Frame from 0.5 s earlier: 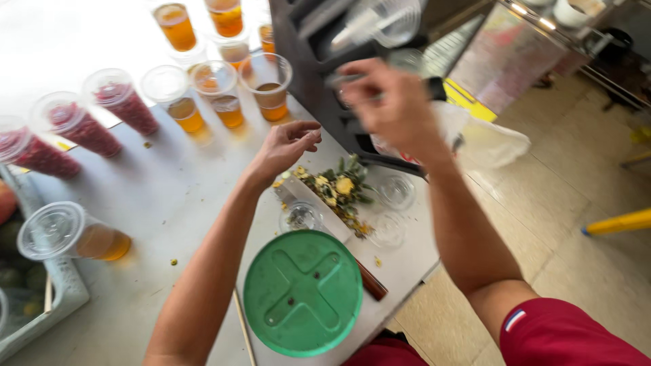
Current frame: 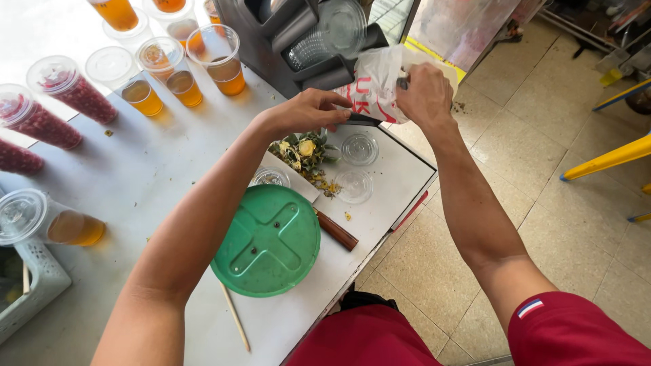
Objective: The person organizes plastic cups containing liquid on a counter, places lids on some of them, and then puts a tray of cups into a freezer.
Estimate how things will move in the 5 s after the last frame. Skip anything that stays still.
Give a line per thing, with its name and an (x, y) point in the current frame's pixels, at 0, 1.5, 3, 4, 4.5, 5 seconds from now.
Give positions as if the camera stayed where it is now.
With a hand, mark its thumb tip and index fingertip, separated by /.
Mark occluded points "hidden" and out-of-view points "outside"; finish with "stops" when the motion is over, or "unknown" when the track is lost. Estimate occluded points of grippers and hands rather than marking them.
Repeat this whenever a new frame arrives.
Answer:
clear plastic cup lid: hidden (241, 89) (205, 36) stops
clear plastic cup lid: (270, 180) (270, 180) (266, 172) (278, 118) (337, 140) (389, 96)
clear plastic cup lid: (359, 148) (359, 148) hidden (373, 178) (333, 176) hidden
left hand: (347, 117)/(351, 107) (234, 93)/(240, 95) (263, 165)/(244, 159) (254, 106)/(242, 99) (315, 141)/(298, 137) (315, 100)/(302, 82)
right hand: (398, 89)/(402, 76) (243, 132)/(222, 59) (270, 104)/(273, 100) (370, 198)/(364, 153) (332, 173)/(334, 157) (370, 101)/(362, 80)

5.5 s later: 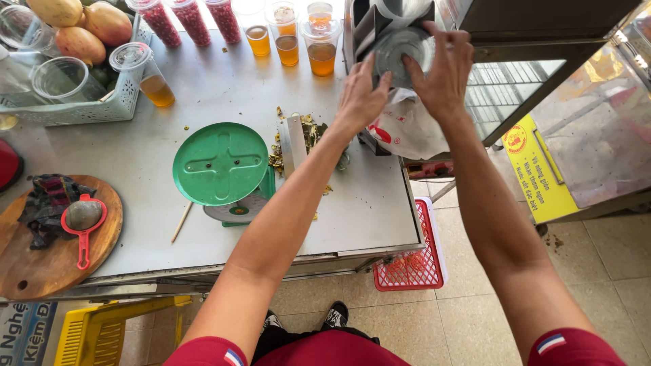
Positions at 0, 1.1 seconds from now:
green kitchen scale: (223, 169) (199, 187)
left hand: (391, 73)/(369, 50) (145, 185)/(153, 180)
right hand: (411, 54)/(434, 30) (229, 194)/(232, 162)

